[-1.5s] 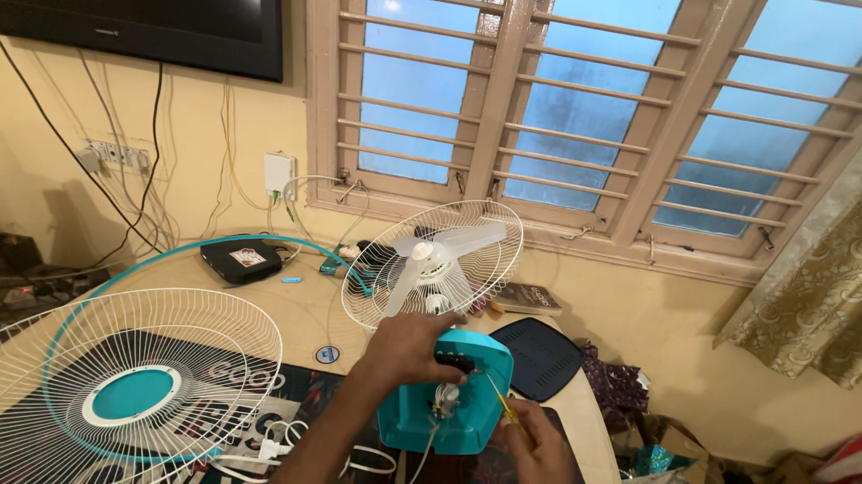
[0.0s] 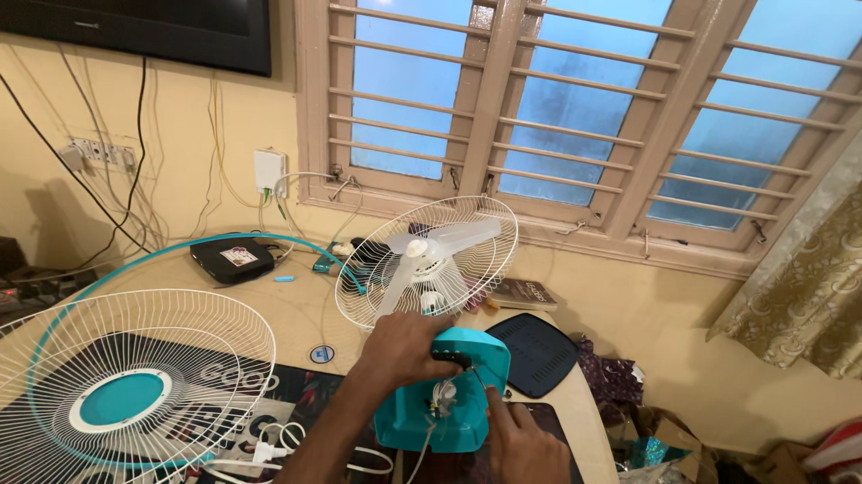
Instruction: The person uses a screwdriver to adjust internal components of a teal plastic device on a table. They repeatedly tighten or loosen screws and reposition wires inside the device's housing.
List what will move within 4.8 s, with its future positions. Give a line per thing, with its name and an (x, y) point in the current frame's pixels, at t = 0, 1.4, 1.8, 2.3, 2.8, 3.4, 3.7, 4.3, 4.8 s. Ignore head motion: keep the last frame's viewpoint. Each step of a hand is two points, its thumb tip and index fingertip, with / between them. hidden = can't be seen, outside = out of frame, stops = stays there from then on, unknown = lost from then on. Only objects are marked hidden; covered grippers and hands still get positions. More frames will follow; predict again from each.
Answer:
right hand: (491, 418)/(491, 385) (493, 404)/(478, 401) (491, 403)/(481, 399) (503, 422)/(499, 386) (495, 424)/(489, 385) (490, 419)/(489, 384) (486, 416)/(488, 385) (491, 407)/(489, 392) (494, 405)/(477, 403)

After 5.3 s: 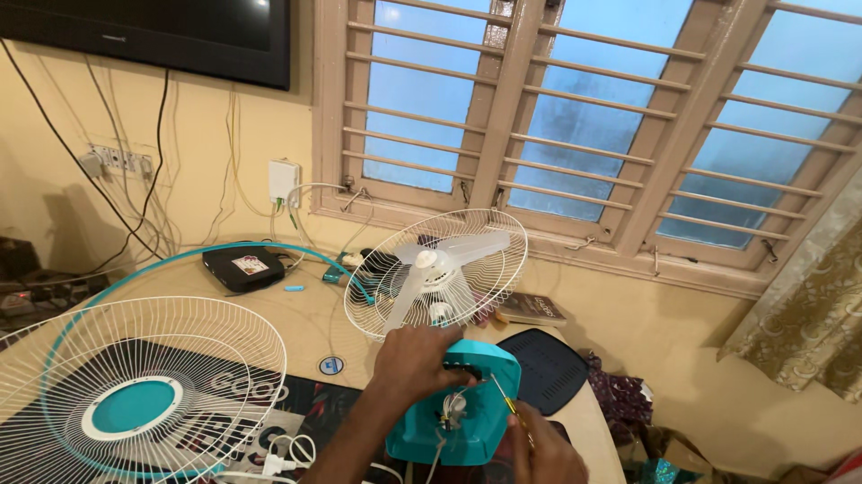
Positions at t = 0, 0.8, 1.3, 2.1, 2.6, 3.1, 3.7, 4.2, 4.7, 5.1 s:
yellow-handled screwdriver: (510, 406) (497, 401) (498, 402) (493, 400) (493, 406) (497, 411) (492, 402) stops
right hand: (515, 422)/(518, 403) (509, 436)/(503, 399) (510, 434)/(505, 397) (497, 417)/(498, 398) (503, 411)/(485, 406) (508, 412)/(491, 418) (497, 433)/(507, 424) (506, 434)/(501, 403) (502, 433)/(499, 397) (497, 432)/(494, 397)

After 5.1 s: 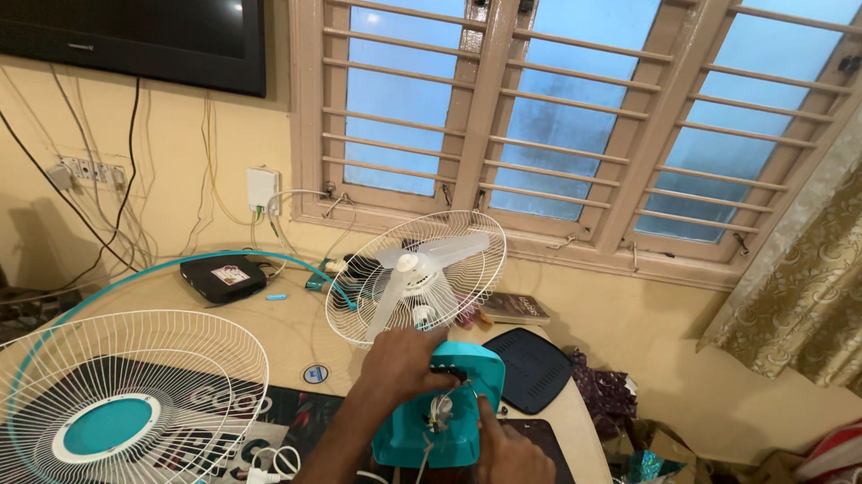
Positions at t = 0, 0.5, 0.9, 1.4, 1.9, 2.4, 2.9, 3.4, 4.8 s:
yellow-handled screwdriver: (478, 399) (480, 399) (480, 398) (479, 406) (480, 408) (497, 405) (489, 413) (484, 408) (480, 401)
right hand: (484, 431)/(480, 396) (487, 427)/(484, 396) (481, 425)/(481, 394) (486, 419)/(485, 405) (484, 420)/(474, 409) (502, 413)/(491, 404) (493, 430)/(497, 411) (489, 434)/(490, 413) (493, 435)/(486, 397)

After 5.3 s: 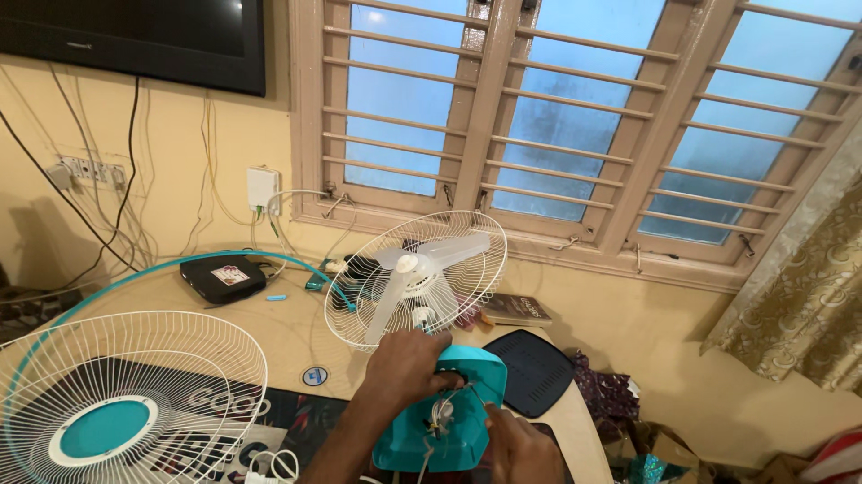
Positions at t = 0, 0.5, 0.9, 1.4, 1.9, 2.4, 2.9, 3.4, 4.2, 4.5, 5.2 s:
yellow-handled screwdriver: (485, 407) (486, 413) (487, 413) (507, 417) (523, 430) (504, 443) (502, 447) (505, 448) (522, 419) (473, 421) (442, 416)
left hand: (460, 386)/(439, 357) (461, 388)/(440, 358) (462, 385)/(441, 348) (445, 365)/(434, 348) (421, 368)/(418, 339) (419, 374)/(420, 342) (417, 381)/(418, 342) (409, 394)/(419, 342) (396, 400)/(416, 341) (396, 399)/(410, 340) (412, 385)/(412, 343)
right hand: (492, 427)/(491, 406) (494, 422)/(489, 418) (495, 419)/(490, 418) (515, 427)/(511, 417) (523, 437)/(531, 423) (503, 444)/(506, 432) (514, 437)/(513, 427) (513, 441)/(512, 428) (522, 432)/(527, 415) (473, 429)/(479, 412) (451, 442)/(446, 412)

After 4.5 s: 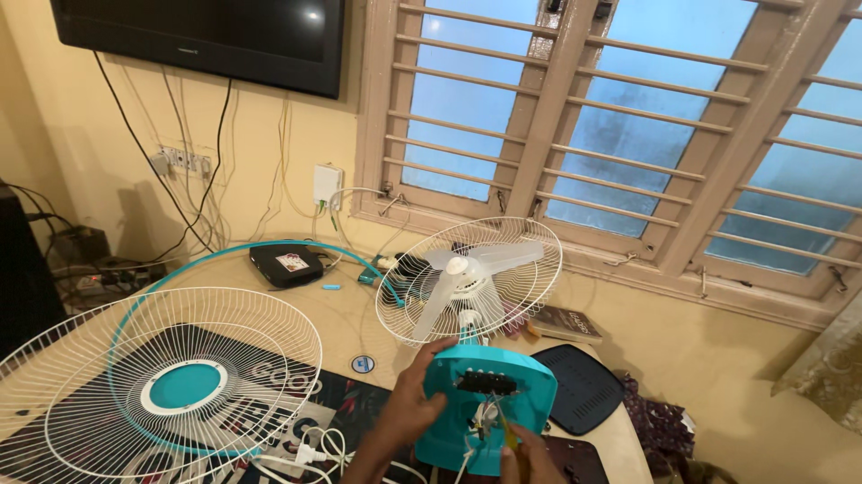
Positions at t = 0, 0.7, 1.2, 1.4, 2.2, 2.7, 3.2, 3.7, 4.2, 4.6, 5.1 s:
yellow-handled screwdriver: (509, 432) (478, 421) (475, 415) (475, 414) (471, 409) (469, 409) (463, 408) (465, 411) (465, 416) (474, 427) (476, 418)
left hand: (437, 396)/(455, 340) (454, 385)/(456, 344) (457, 387)/(460, 345) (456, 386)/(459, 344) (453, 384)/(456, 342) stops
right hand: (508, 439)/(516, 423) (485, 448)/(483, 417) (485, 443)/(479, 427) (484, 444)/(481, 426) (484, 438)/(476, 407) (477, 439)/(472, 410) (463, 436)/(468, 403) (467, 428)/(468, 409) (471, 427)/(469, 412) (464, 430)/(477, 425) (470, 426)/(479, 411)

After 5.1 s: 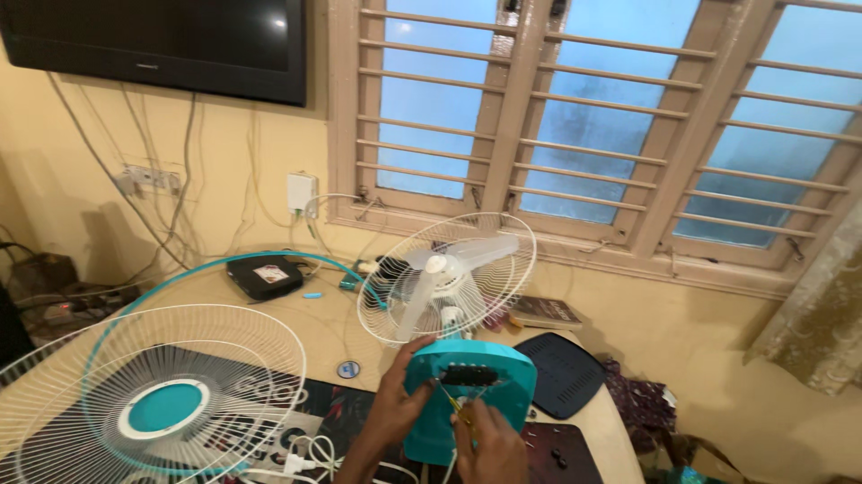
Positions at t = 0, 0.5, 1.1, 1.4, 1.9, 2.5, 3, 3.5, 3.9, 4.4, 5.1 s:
yellow-handled screwdriver: (462, 413) (464, 402) (451, 396) (447, 394) (448, 407) (454, 414) (448, 400) (445, 396) (447, 408) (451, 411) (451, 398)
right hand: (457, 421)/(465, 405) (460, 411)/(470, 410) (454, 423)/(450, 394) (452, 418)/(447, 390) (451, 408)/(443, 392) (467, 413)/(450, 403) (455, 425)/(451, 393) (453, 417)/(448, 392) (453, 414)/(447, 398) (463, 413)/(442, 403) (456, 424)/(454, 392)

